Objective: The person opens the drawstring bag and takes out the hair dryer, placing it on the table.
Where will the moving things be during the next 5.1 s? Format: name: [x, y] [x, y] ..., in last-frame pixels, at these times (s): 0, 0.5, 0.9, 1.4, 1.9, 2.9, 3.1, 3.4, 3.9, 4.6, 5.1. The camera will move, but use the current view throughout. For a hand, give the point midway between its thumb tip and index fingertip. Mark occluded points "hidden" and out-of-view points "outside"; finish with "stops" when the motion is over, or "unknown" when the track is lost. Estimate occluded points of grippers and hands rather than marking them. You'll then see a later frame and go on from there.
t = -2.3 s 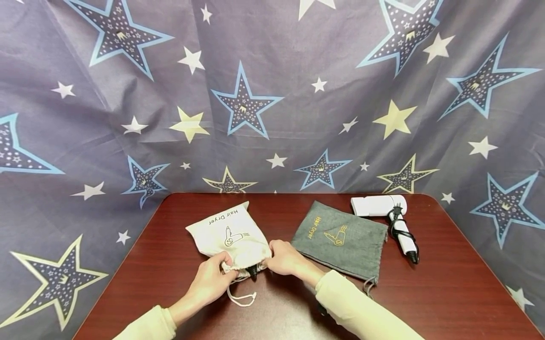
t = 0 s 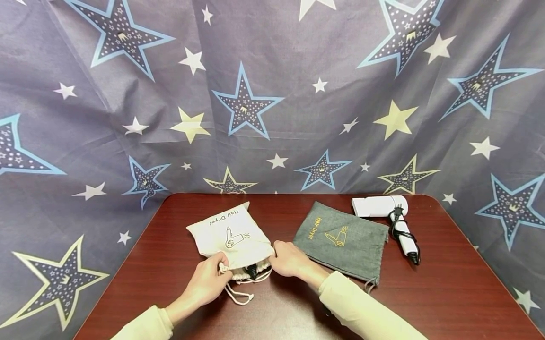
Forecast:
cream drawstring bag: [232, 237] [231, 238] [232, 238] [232, 238] [232, 239] [231, 238] [231, 238] [231, 240] [230, 242] [233, 249] [235, 253]
left hand: [222, 271] [218, 269] [217, 269] [214, 268] [209, 266] [205, 264] [205, 266] [205, 273] [213, 283] [237, 294] [208, 227]

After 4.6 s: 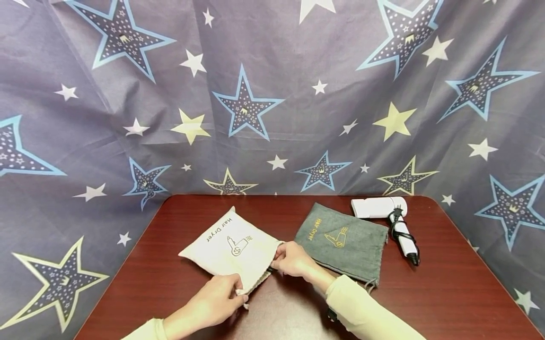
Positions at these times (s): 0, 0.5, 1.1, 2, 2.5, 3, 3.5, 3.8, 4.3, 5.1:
left hand: [237, 295] [208, 228] [203, 229] [202, 233] [200, 233] [200, 232] [199, 232] [199, 235] stops
right hand: [265, 264] [266, 266] [267, 266] [267, 265] [269, 268] [271, 269] [273, 271] [274, 270] [274, 271] [280, 273]

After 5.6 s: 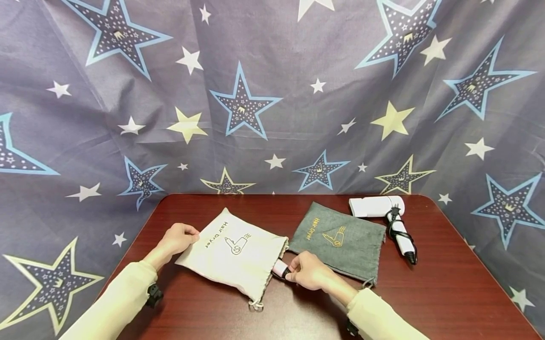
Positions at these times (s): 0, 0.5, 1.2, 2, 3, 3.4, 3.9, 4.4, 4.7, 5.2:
cream drawstring bag: [234, 252] [234, 252] [232, 253] [217, 257] [215, 259] [215, 258] [215, 257] [214, 256] stops
pale pink hair dryer with black cord: [279, 268] [281, 269] [278, 265] [262, 266] [260, 268] [261, 267] [260, 266] [261, 264] [260, 262] [259, 260]
left hand: [192, 237] [193, 235] [193, 234] [178, 238] [175, 241] stops
right hand: [282, 275] [284, 277] [271, 266] [253, 265] [251, 269] [253, 270] [255, 270] [258, 269] stops

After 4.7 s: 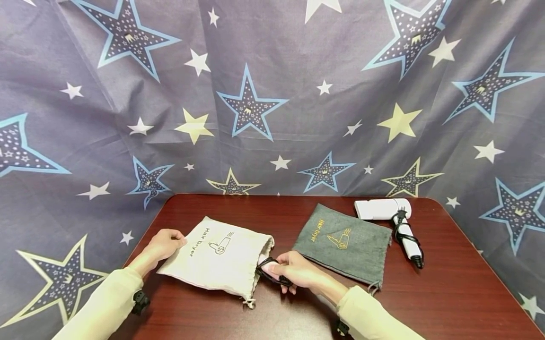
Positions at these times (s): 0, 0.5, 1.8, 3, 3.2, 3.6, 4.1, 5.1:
pale pink hair dryer with black cord: [265, 263] [264, 261] [263, 258] [262, 255] [262, 254] [262, 253] [262, 252] [261, 248]
right hand: [263, 269] [264, 269] [268, 268] [270, 268] [271, 268] [272, 267] stops

